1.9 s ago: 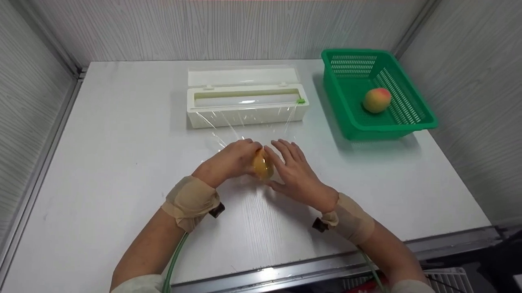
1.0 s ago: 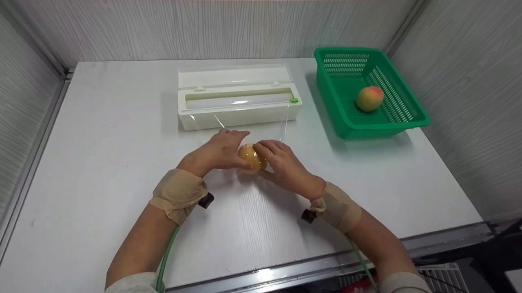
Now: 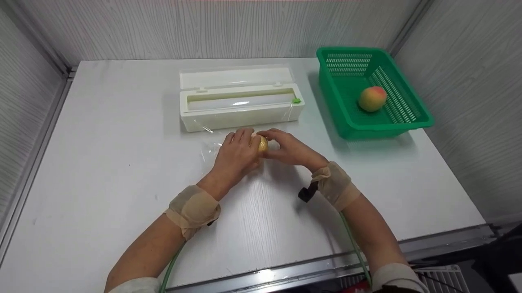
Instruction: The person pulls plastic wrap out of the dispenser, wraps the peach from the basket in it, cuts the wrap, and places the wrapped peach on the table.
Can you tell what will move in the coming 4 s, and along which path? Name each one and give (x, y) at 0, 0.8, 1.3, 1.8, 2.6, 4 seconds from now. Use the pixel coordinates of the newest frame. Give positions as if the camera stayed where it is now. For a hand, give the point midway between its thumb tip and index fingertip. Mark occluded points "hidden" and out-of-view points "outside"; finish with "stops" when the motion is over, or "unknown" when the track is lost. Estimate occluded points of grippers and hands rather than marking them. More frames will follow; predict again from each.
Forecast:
yellow peach: (256, 146) (255, 139) (257, 134) stops
left hand: (254, 145) (253, 133) (257, 132) (256, 129) (258, 131) (291, 98)
right hand: (254, 141) (257, 128) (264, 130) (266, 132) (277, 126) (293, 98)

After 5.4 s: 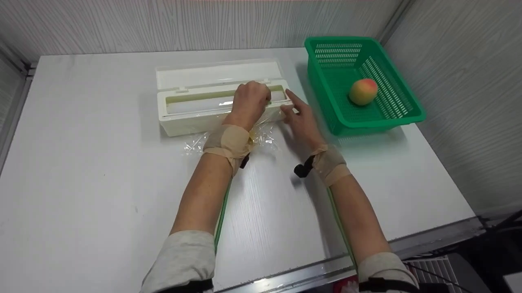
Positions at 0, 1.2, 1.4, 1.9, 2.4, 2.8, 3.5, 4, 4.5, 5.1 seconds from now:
green slide cutter: hidden hidden (234, 105) (228, 107) (202, 111) (197, 113) (168, 116) stops
left hand: (264, 95) (235, 102) (232, 103) (226, 104) (200, 107) (193, 108) (166, 109) (161, 111) (241, 127) (243, 131)

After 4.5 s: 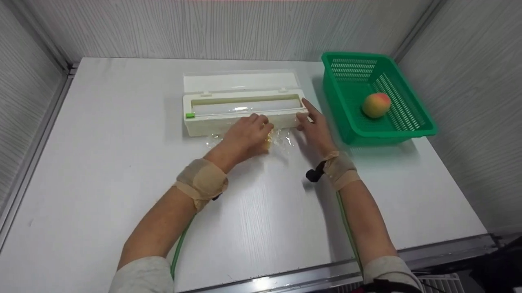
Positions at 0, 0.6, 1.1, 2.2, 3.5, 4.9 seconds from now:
yellow peach: (261, 140) (262, 141) (260, 141) (256, 144) (259, 147) (281, 131)
sheet of clear plastic wrap: (254, 140) (254, 140) (252, 140) (257, 142) (248, 142) (282, 130)
left hand: (260, 130) (261, 134) (260, 140) (258, 139) (262, 139) (282, 128)
right hand: (297, 103) (296, 105) (297, 105) (287, 120) (275, 139) (292, 113)

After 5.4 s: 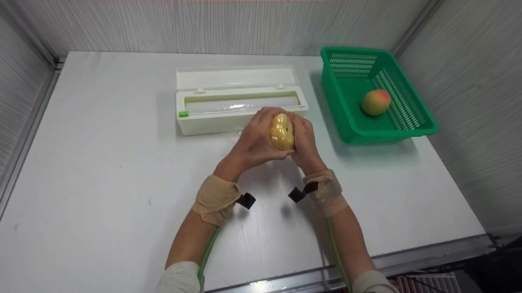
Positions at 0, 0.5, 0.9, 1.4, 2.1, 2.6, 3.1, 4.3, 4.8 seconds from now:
yellow peach: (281, 132) (287, 132) (280, 130) (281, 122) (262, 114) (256, 113) (264, 110) (277, 128) (281, 136)
sheet of clear plastic wrap: (281, 132) (287, 132) (282, 134) (283, 125) (268, 118) (261, 115) (269, 111) (277, 129) (281, 138)
left hand: (285, 129) (295, 129) (286, 123) (284, 113) (267, 102) (259, 101) (272, 101) (287, 120) (281, 112)
right hand: (282, 110) (285, 98) (292, 94) (288, 100) (271, 124) (273, 126) (278, 108) (284, 109) (284, 99)

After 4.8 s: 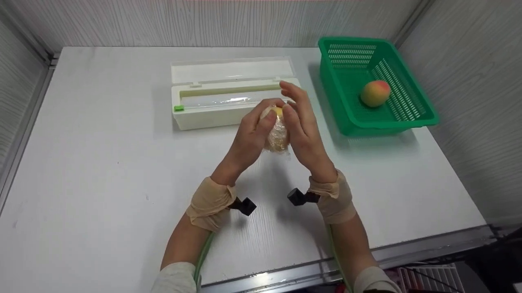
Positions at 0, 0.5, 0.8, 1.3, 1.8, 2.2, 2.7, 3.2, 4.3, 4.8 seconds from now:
yellow peach: (277, 129) (282, 136) (287, 136) (275, 127) (268, 127) (267, 128) (264, 128) (289, 124) (232, 125) (171, 127)
sheet of clear plastic wrap: (277, 131) (282, 141) (288, 139) (275, 129) (267, 122) (265, 125) (262, 128) (289, 122) (236, 125) (175, 127)
left hand: (276, 105) (285, 113) (299, 123) (283, 108) (261, 100) (261, 101) (257, 101) (285, 106) (232, 116) (168, 120)
right hand: (279, 91) (279, 91) (290, 87) (289, 91) (260, 106) (255, 117) (259, 112) (299, 88) (273, 96) (282, 94)

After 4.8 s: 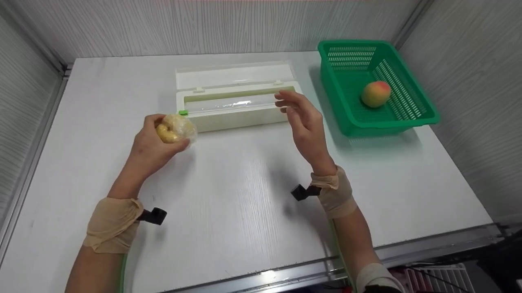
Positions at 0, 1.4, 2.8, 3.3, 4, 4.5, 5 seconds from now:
yellow peach: (176, 131) (132, 135) stops
white plastic wrap dispenser: (241, 105) (241, 105) (239, 104) (237, 97) (238, 92) stops
sheet of clear plastic wrap: (179, 131) (135, 135) stops
left hand: (173, 124) (127, 125) (193, 109) (191, 98) (196, 93) (191, 84) (188, 73)
right hand: (280, 97) (289, 96) (290, 106) (282, 88) (284, 83) (279, 82) (277, 84)

